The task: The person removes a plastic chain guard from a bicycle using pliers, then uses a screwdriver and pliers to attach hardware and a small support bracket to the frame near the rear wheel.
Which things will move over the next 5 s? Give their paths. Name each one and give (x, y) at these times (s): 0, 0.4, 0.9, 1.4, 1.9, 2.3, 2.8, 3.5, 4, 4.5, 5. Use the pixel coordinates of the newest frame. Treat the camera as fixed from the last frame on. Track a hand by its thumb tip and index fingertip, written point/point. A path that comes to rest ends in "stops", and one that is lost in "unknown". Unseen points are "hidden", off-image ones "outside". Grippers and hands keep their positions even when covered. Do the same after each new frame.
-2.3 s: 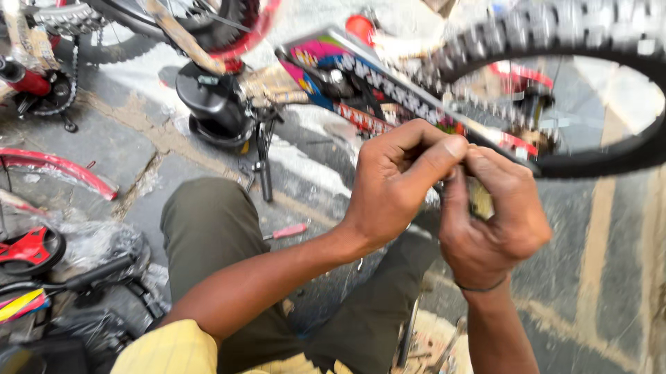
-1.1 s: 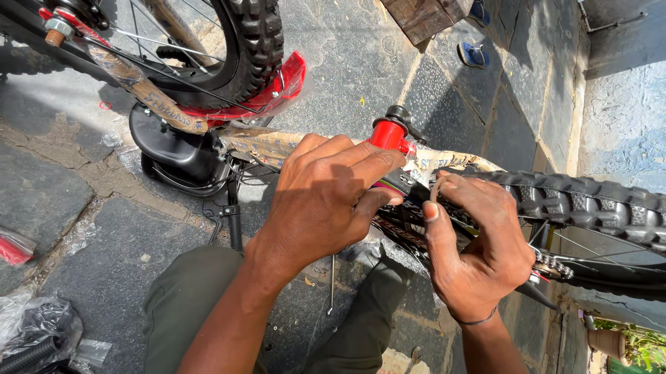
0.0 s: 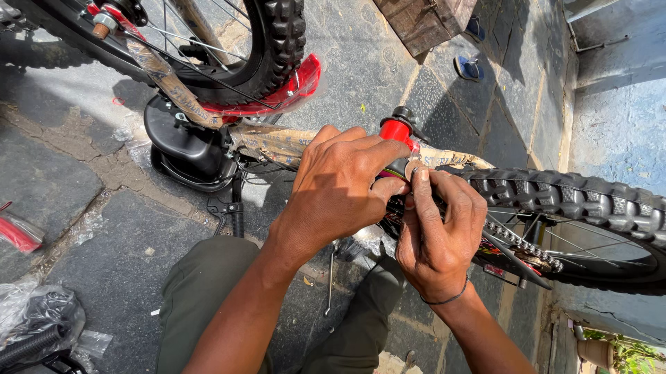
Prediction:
left hand: (401, 183)/(403, 156) (395, 181)/(400, 152) (398, 187)/(400, 155) (391, 182)/(396, 152) (401, 188)/(403, 150) (382, 177)/(403, 148) (397, 183)/(399, 150) (396, 183)/(401, 152) (384, 181)/(404, 149) (402, 190)/(403, 151) (394, 185)/(401, 152)
right hand: (415, 199)/(415, 172) (422, 203)/(415, 165) (420, 175)/(422, 164) (430, 153)/(450, 178) (416, 171)/(425, 162) (427, 186)/(416, 149) (430, 140)/(450, 163) (419, 155)/(441, 169) (437, 182)/(435, 155) (421, 169)/(430, 155) (413, 168)/(430, 163)

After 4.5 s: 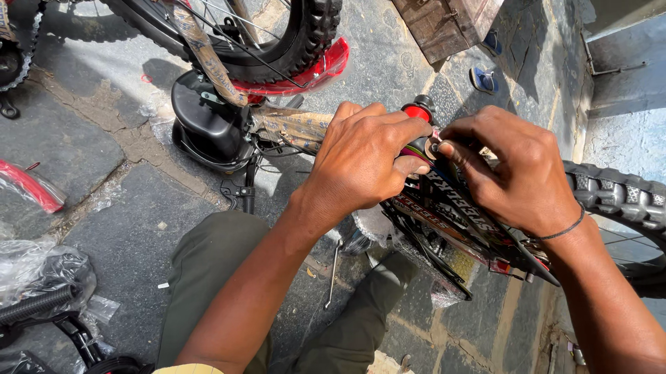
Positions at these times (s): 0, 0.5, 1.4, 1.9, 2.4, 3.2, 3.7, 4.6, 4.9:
small metal bolt: (434, 148) hidden hidden hidden (436, 152) (444, 370) hidden hidden hidden
left hand: (422, 168)/(425, 131) (414, 164)/(423, 132) (418, 160)/(424, 132) (419, 166)/(432, 130) (421, 173)/(430, 137) outside outside (315, 287)/(316, 271) (314, 282)/(315, 266)
right hand: (443, 146)/(452, 134) (434, 146)/(451, 142) (437, 135)/(463, 148) (453, 167)/(457, 148) (440, 161)/(451, 140) outside (371, 370)/(370, 363) (371, 318)/(372, 311) (371, 318)/(376, 314)

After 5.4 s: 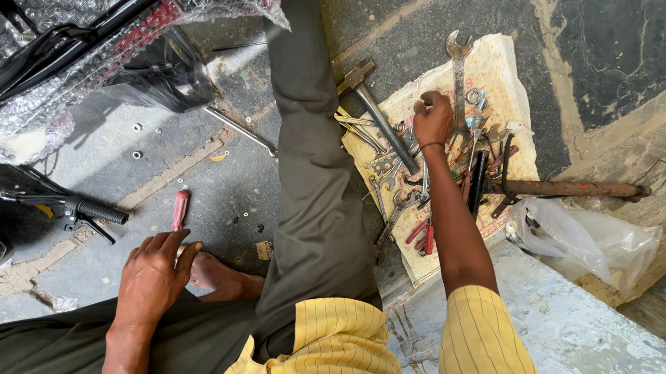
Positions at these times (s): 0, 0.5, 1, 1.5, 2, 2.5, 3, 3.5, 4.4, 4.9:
small metal bolt: hidden hidden hidden hidden hidden hidden hidden hidden (225, 241) outside
shiny silver washer: hidden hidden hidden hidden hidden hidden hidden (276, 230) (224, 238) outside
left hand: (196, 247)/(184, 235) (197, 250)/(185, 236) (196, 248)/(183, 234) (197, 249)/(185, 234) (203, 249)/(191, 234) (204, 253)/(193, 241) (205, 249)/(194, 239) (271, 235)/(287, 228) (222, 250)/(221, 235) outside
right hand: (420, 104)/(424, 99) (421, 100)/(425, 99) (419, 103)/(418, 106) (387, 110)/(394, 111) (403, 123)/(403, 127) (406, 121)/(401, 108) (414, 129)/(405, 112) (281, 234)/(280, 235) (240, 239)/(237, 229) outside

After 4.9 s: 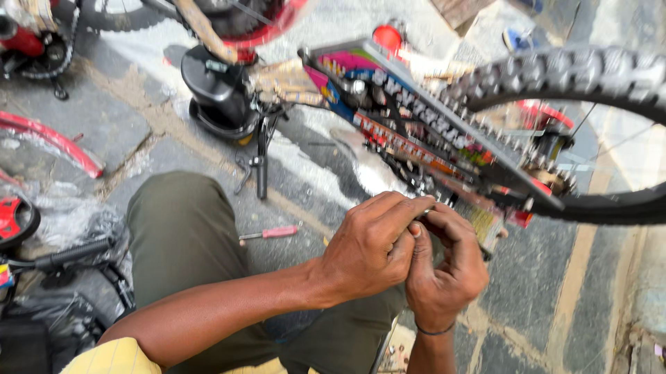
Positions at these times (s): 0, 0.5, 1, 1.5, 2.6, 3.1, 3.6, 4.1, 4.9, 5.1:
small metal bolt: (380, 209) (410, 48) (396, 53) (391, 45) (373, 41) (372, 41) hidden hidden hidden (404, 69)
shiny silver washer: (428, 212) (414, 48) (400, 52) (390, 45) (371, 42) (371, 42) (384, 53) (371, 46) (397, 66) (403, 71)
left hand: (409, 233)/(426, 202) (376, 56)/outside (365, 53)/(371, 11) (359, 51)/(366, 13) (364, 62)/(362, 38) (366, 59)/(356, 39) (368, 66)/(366, 38) (368, 69)/(363, 42) (366, 72)/(368, 45) (370, 65)/(368, 30)
right hand: (418, 223)/(434, 217) (415, 69)/(430, 49) (404, 76)/(415, 54) (393, 66)/(403, 50) (400, 64)/(386, 35) (400, 50)/(419, 48) (410, 62)/(390, 35) (391, 47)/(385, 24) (406, 67)/(411, 48) (409, 65)/(425, 58)

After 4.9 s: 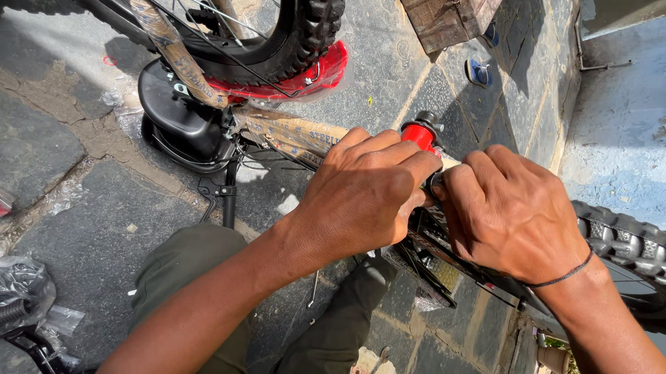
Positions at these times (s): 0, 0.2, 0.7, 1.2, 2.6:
left hand: (409, 196)/(420, 176) (421, 200)/(429, 170) (424, 201)/(430, 172) (420, 199)/(424, 172) (329, 111)/(332, 97)
right hand: (448, 196)/(459, 182) (449, 191)/(466, 187) (441, 180)/(465, 185) (441, 183)/(454, 175) (541, 344)/(549, 353)

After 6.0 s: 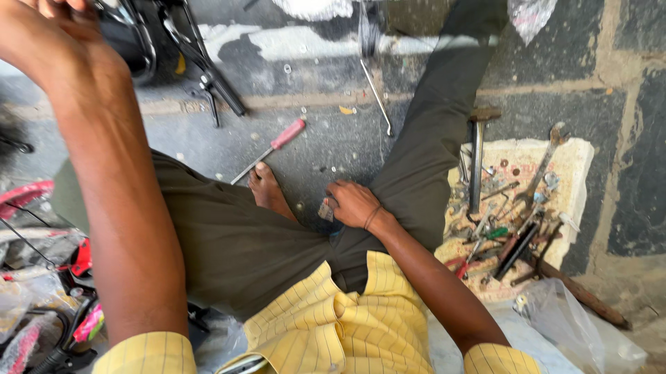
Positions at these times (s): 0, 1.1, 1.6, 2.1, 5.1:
right hand: (328, 202)/(331, 194) (328, 198)/(331, 192) (475, 171)/(489, 167) (479, 166)/(496, 157) (312, 148)/(318, 148)

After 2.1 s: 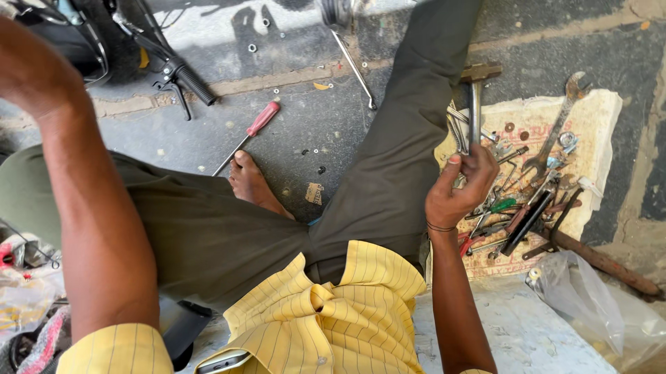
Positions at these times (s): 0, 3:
right hand: (460, 156)/(477, 146) (293, 141)/(300, 140)

